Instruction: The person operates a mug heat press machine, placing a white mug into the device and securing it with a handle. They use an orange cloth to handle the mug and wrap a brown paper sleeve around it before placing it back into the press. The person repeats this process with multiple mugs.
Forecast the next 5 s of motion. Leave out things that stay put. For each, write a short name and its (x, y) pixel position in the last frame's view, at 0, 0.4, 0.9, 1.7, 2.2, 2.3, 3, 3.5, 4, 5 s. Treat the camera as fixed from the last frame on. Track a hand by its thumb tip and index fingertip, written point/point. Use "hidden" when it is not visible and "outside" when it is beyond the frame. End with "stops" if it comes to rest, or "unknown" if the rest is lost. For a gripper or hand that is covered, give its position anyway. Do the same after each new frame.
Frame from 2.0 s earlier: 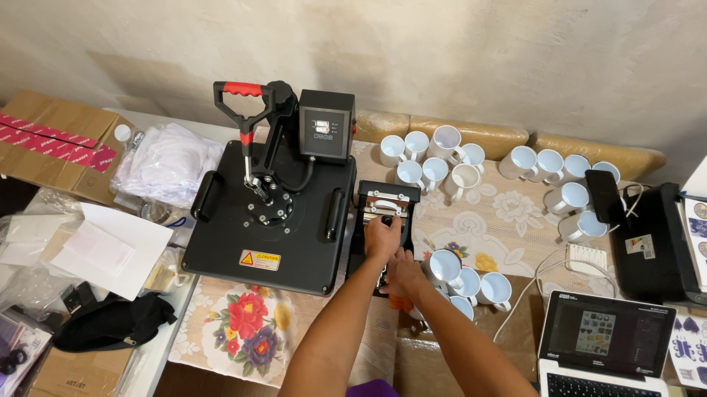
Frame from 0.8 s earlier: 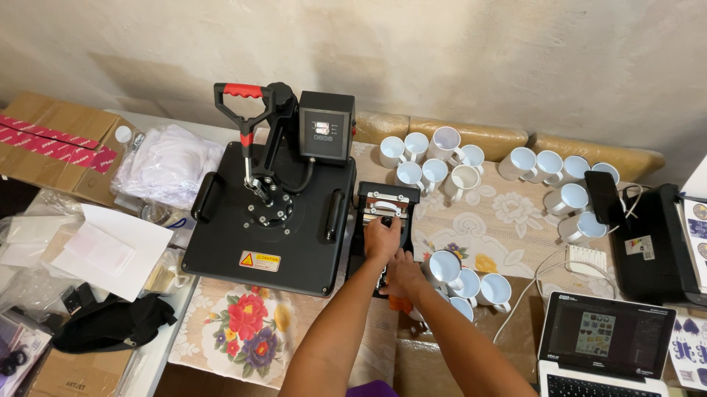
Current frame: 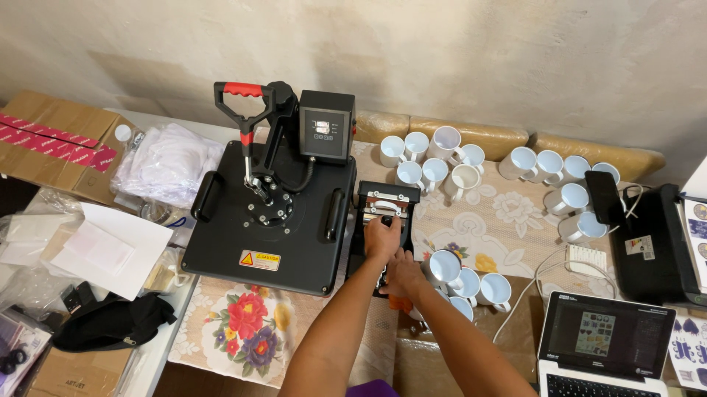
right hand: (378, 293)/(389, 258) (379, 294)/(389, 258) (378, 294)/(389, 258) (377, 295)/(389, 258) (377, 295)/(389, 258) (377, 295)/(389, 258) (378, 294)/(389, 261) (379, 288)/(390, 263) (377, 295)/(390, 264) (387, 303)/(395, 271)

